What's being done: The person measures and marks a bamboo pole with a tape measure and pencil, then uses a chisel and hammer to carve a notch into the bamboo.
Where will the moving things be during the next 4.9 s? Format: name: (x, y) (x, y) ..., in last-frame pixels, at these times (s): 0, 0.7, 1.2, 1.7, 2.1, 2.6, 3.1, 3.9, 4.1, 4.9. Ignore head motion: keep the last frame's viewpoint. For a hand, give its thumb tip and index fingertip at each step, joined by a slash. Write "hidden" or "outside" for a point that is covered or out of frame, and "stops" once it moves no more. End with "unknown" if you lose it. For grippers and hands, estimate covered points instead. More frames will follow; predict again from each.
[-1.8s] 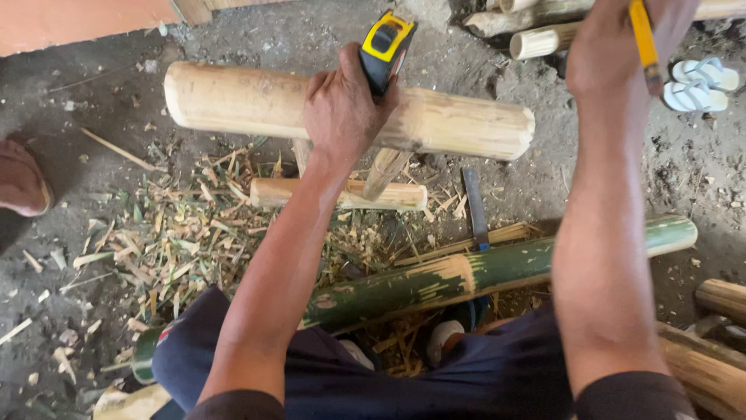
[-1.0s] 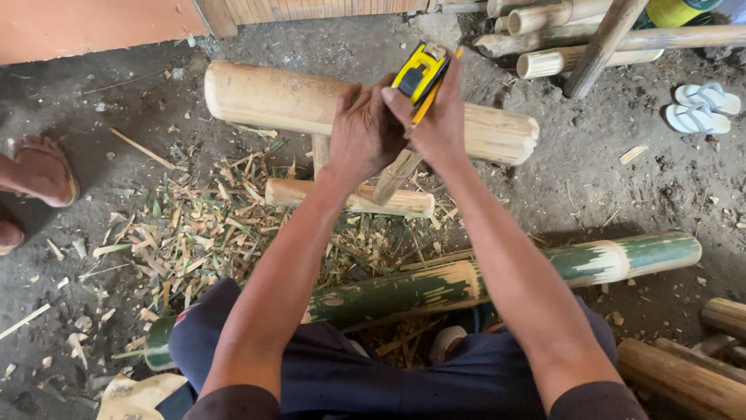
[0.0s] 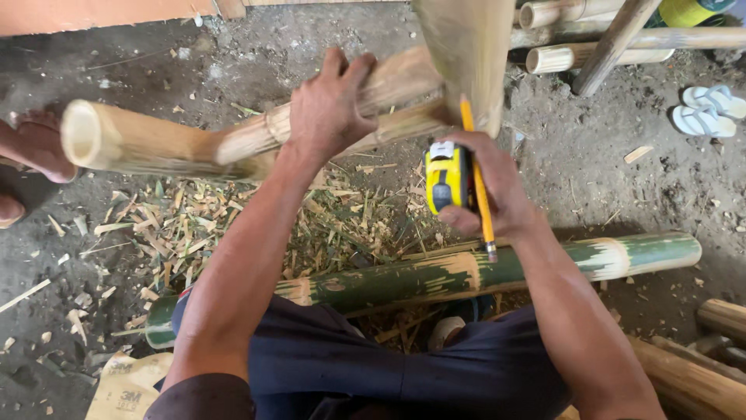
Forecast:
yellow and black tape measure: (448, 178) (437, 193) (394, 156) (453, 128) (536, 146) (508, 135) (507, 132) (510, 144) (511, 161) (538, 195)
yellow pencil: (479, 181) (454, 174) (390, 116) (454, 95) (535, 114) (489, 107) (490, 100) (503, 113) (516, 129) (550, 165)
ladder-shaped bamboo frame: (338, 123) (310, 188) (301, 181) (301, 181) (301, 181) (301, 181) (301, 181) (299, 184) (306, 185) (307, 149)
left hand: (361, 119)/(363, 68) (367, 193)/(359, 157) (270, 141)/(269, 127) (90, 121)/(98, 117) (79, 169)/(64, 164) (96, 158)/(89, 152) (314, 162)/(322, 161) (364, 190)/(371, 149) (354, 218)/(378, 200) (339, 196)/(355, 165)
right hand: (436, 215)/(449, 140) (431, 173)/(424, 165) (358, 135)/(367, 118) (419, 109)/(427, 102) (497, 124)/(514, 118) (471, 105)/(480, 107) (474, 103)/(481, 100) (474, 119)/(477, 121) (480, 133)/(478, 128) (514, 164)/(512, 166)

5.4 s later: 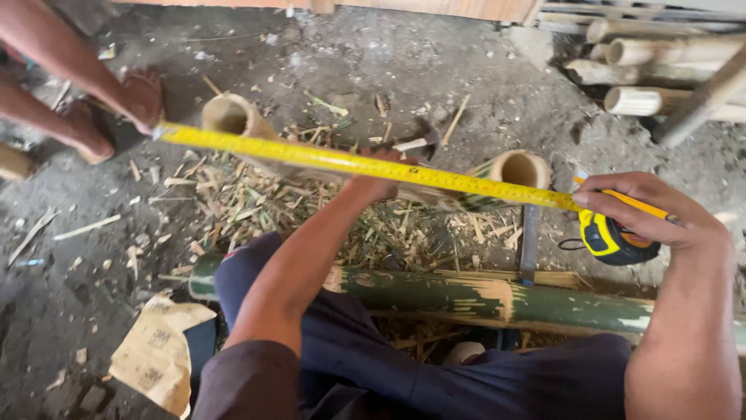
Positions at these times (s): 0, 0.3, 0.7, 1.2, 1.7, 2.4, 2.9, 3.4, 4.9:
yellow and black tape measure: (618, 236) (612, 228) (599, 230) (595, 221) (581, 213) (569, 222) (560, 223) (564, 235) (548, 270)
yellow pencil: (629, 202) (621, 193) (603, 198) (589, 186) (570, 179) (579, 189) (569, 194) (575, 207) (542, 241)
ladder-shaped bamboo frame: (367, 181) (369, 174) (358, 176) (348, 175) (335, 168) (343, 168) (350, 168) (350, 172) (383, 115)
long green bamboo pole: (466, 299) (466, 299) (466, 299) (466, 299) (466, 299) (466, 299) (466, 299) (466, 299) (466, 281)
left hand: (395, 189)/(415, 163) (388, 185)/(408, 166) (393, 194)/(395, 173) (393, 193)/(412, 164) (391, 191)/(403, 150) (390, 188)/(402, 151) (392, 187)/(402, 153) (387, 176)/(413, 150) (437, 299)/(447, 252)
right hand: (586, 203)/(582, 200) (587, 197)/(584, 187) (569, 201)/(570, 193) (566, 179)/(573, 179) (555, 163)/(563, 170) (541, 179)/(544, 183) (530, 186)/(532, 190) (533, 195)/(534, 198) (524, 241)/(548, 253)

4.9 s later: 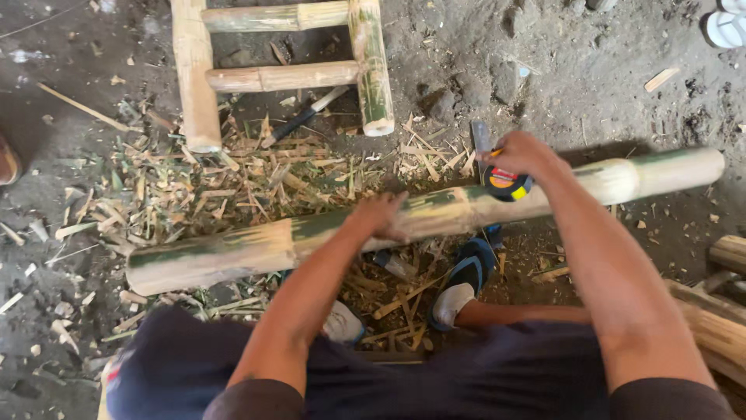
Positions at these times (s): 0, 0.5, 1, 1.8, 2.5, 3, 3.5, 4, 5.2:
yellow and black tape measure: (507, 181) (500, 226) (509, 190) (468, 189) (429, 179) (392, 201) (336, 204) (353, 195) (293, 213)
yellow pencil: (495, 153) (510, 194) (527, 170) (483, 171) (450, 159) (462, 168) (505, 163) (492, 161) (486, 160)
long green bamboo pole: (431, 215) (426, 219) (424, 180) (381, 178) (352, 185) (339, 188) stops
left hand: (406, 244)/(405, 193) (425, 233)/(446, 191) (426, 197)/(456, 159) (404, 177)/(423, 138) (378, 190)/(367, 164) (407, 182)/(412, 188) (369, 188)/(361, 186) (378, 175)/(363, 172) (306, 186)/(290, 181)
right hand: (477, 159)/(505, 162) (505, 195)/(501, 203) (524, 167)/(528, 174) (480, 168)/(484, 174) (439, 151)/(442, 156) (453, 150)/(449, 153) (506, 149)/(499, 156) (491, 150)/(488, 161) (481, 151)/(486, 163)

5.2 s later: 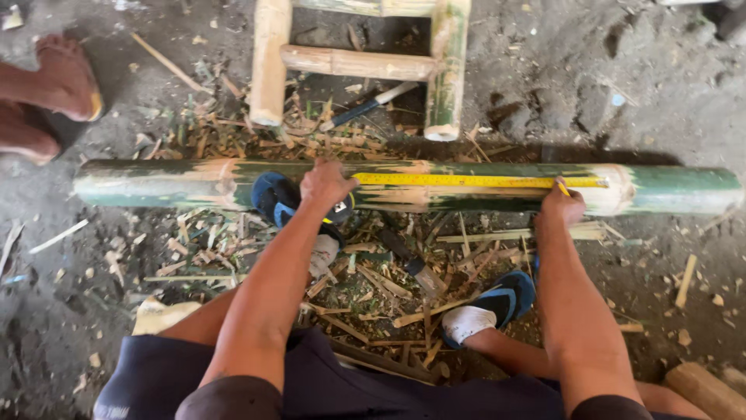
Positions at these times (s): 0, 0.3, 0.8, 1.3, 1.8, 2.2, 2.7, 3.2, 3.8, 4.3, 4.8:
yellow and black tape measure: (338, 205) (343, 203) (346, 204) (350, 203) (346, 204) (346, 202) (350, 201) (355, 203) stops
yellow pencil: (563, 188) (567, 185) (572, 188) (560, 190) (557, 189) (558, 183) (562, 198) (408, 199) (407, 196) (408, 194) (414, 186)
right hand: (560, 177)/(562, 192) (560, 175)/(564, 188) (564, 176)/(566, 188) (554, 175)/(558, 184) (550, 179)/(556, 188) (549, 173)/(554, 182) (569, 178)/(572, 176) (390, 190)/(386, 185) (387, 191)/(391, 190) (388, 189)/(392, 190) (393, 182)/(398, 183)

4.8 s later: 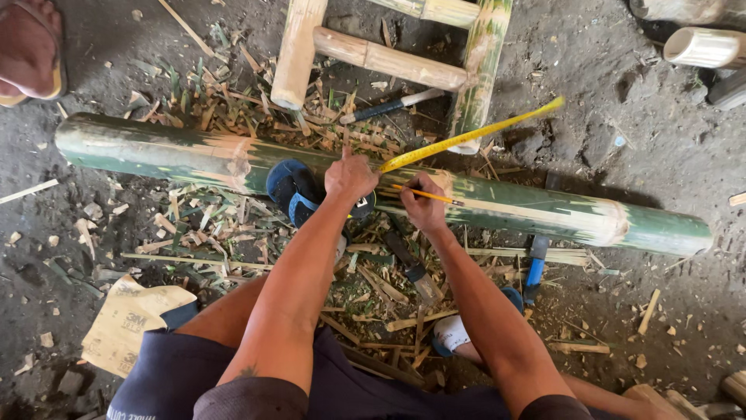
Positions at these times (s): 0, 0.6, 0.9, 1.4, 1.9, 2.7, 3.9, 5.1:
yellow and black tape measure: (361, 203) (362, 203) (363, 206) (376, 246) (350, 257) (373, 302) stops
yellow pencil: (427, 195) (426, 193) (448, 202) (507, 183) (405, 200) (442, 205) (482, 189) (564, 90)
long green bamboo pole: (388, 187) (388, 187) (388, 187) (388, 187) (393, 183) (449, 212) (537, 251) (589, 198)
left hand: (379, 174)/(364, 168) (379, 174)/(363, 165) (385, 175)/(367, 163) (405, 226)/(388, 212) (372, 243)/(365, 235) (393, 232)/(410, 177) (439, 202)/(431, 178) (599, 91)/(584, 93)
right hand: (406, 187)/(411, 189) (405, 186)/(411, 191) (435, 191)/(431, 198) (484, 165)/(482, 160) (398, 220)/(401, 176) (447, 220)/(439, 187) (486, 216)/(496, 219) (550, 115)/(548, 124)

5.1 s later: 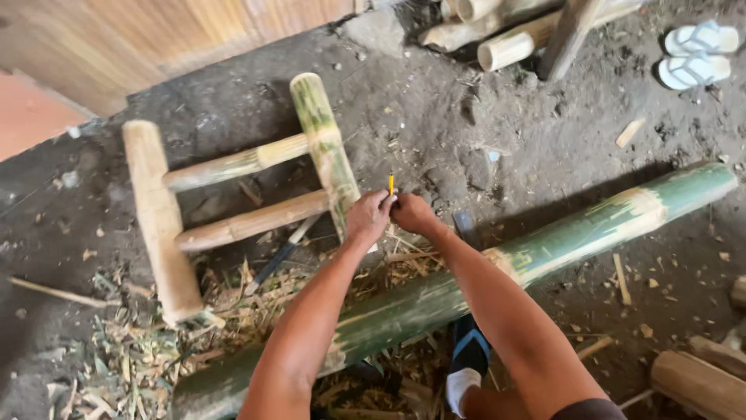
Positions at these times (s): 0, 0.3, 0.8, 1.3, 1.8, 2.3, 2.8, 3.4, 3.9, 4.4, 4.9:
yellow pencil: (390, 186) (409, 201) (450, 150) (461, 107) (487, 89) (479, 84) (398, 209) (336, 268) (355, 331) (365, 315) (389, 308)
long green bamboo pole: (466, 283) (466, 283) (466, 283) (466, 283) (466, 283) (466, 283) (466, 283) (466, 283) (455, 321) (449, 304) (462, 299)
short pale bamboo piece: hidden outside outside outside outside outside (379, 151) (213, 237) (272, 253) (284, 370) outside
left hand: (393, 201)/(387, 202) (417, 205)/(415, 205) (438, 163)/(433, 164) (447, 93)/(438, 78) (448, 60)/(445, 62) (431, 63)/(432, 68) (341, 214)/(342, 229) (269, 249)/(233, 263) (326, 236)/(292, 206) (325, 267)/(264, 225) (312, 339)/(267, 283)
right hand: (389, 210)/(395, 214) (412, 217)/(415, 225) (442, 167)/(439, 175) (454, 116)/(447, 122) (476, 96)/(465, 105) (474, 91)/(456, 98) (385, 222)/(392, 229) (340, 287)/(339, 298) (341, 324)/(344, 318) (377, 332)/(359, 307) (384, 322)/(383, 297)

